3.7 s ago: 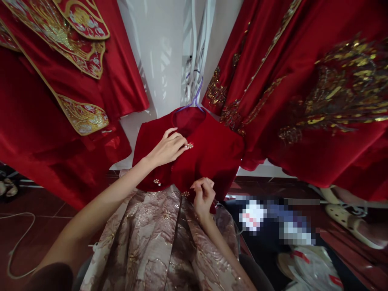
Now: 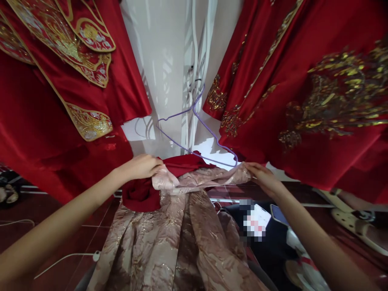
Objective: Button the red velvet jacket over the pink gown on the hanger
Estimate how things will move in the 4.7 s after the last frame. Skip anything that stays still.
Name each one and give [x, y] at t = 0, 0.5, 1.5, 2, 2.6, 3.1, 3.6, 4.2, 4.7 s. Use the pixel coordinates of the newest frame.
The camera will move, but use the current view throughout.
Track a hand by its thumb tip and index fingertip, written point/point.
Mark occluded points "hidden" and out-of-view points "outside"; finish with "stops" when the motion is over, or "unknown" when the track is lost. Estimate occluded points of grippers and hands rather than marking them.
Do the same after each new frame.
pink brocade gown: [177, 230] [182, 230] [182, 227] [180, 227] [186, 229] [187, 230] [184, 225] stops
left hand: [164, 167]/[163, 170] [195, 165]/[194, 166] [200, 162]/[199, 164] [178, 153]/[178, 157] [187, 157]/[186, 162] [188, 157]/[189, 161] unknown
right hand: [245, 164]/[244, 165] [244, 155]/[243, 157] [221, 135]/[221, 136] [233, 133]/[233, 133] [236, 126]/[237, 128] [229, 122]/[229, 125] [227, 124]/[226, 127] stops

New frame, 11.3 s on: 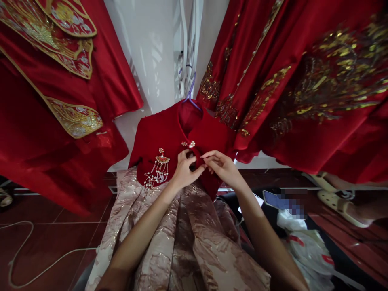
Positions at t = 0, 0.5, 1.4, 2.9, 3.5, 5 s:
left hand: [204, 165]/[203, 161] [172, 166]/[180, 160] [181, 178]/[179, 165] [165, 156]/[164, 152] [165, 155]/[164, 153] [155, 175]/[142, 162]
right hand: [206, 159]/[204, 156] [201, 159]/[203, 156] [184, 178]/[179, 163] [170, 155]/[169, 150] [170, 155]/[169, 151] [198, 169]/[194, 167]

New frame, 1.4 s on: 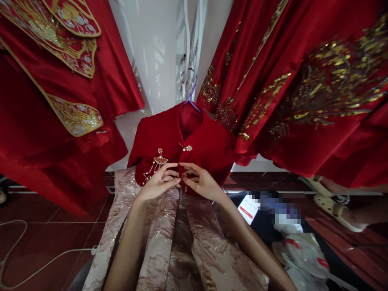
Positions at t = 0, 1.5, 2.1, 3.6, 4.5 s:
left hand: [181, 180]/[179, 167] [165, 157]/[164, 153] [165, 157]/[164, 155] [154, 176]/[142, 163] [156, 178]/[146, 173]
right hand: [183, 180]/[179, 165] [170, 156]/[169, 152] [170, 156]/[169, 152] [197, 171]/[193, 169] [177, 182]/[181, 180]

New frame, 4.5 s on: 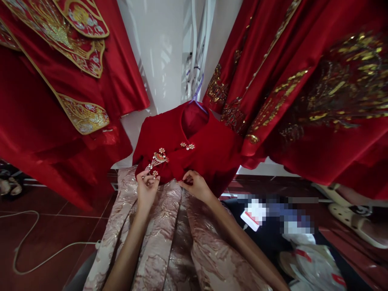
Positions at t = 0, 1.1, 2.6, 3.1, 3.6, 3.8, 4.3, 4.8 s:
left hand: [159, 178]/[149, 172] [161, 180]/[159, 176] [157, 181]/[158, 178] [161, 182]/[161, 180] [163, 182]/[161, 180] [163, 181]/[161, 181] [165, 164]/[166, 167] [167, 158]/[166, 158]
right hand: [180, 183]/[184, 181] [171, 178]/[175, 172] [183, 177]/[184, 172] [170, 186]/[170, 177] [170, 186]/[169, 178] [170, 186]/[169, 178] [177, 190]/[181, 184] [182, 190]/[185, 184]

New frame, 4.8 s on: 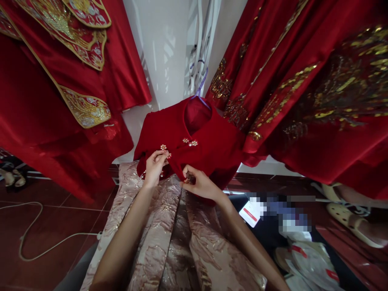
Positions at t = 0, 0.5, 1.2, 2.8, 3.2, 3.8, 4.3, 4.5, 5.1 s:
red velvet jacket: [190, 147] [191, 149] [193, 150] [190, 123] [176, 139] [143, 174] stops
pink brocade gown: [178, 234] [178, 234] [178, 234] [178, 234] [172, 214] [174, 215] [173, 213] [174, 213] [178, 211]
left hand: [169, 153]/[167, 153] [191, 146]/[192, 141] [192, 145]/[194, 144] [142, 113]/[143, 116] unknown
right hand: [182, 185]/[186, 179] [194, 197]/[203, 194] [203, 192]/[205, 187] [224, 126]/[231, 133] [235, 127]/[236, 134] [236, 126]/[235, 127] [237, 127]/[236, 126] [238, 126]/[236, 125] [243, 127]/[243, 126]

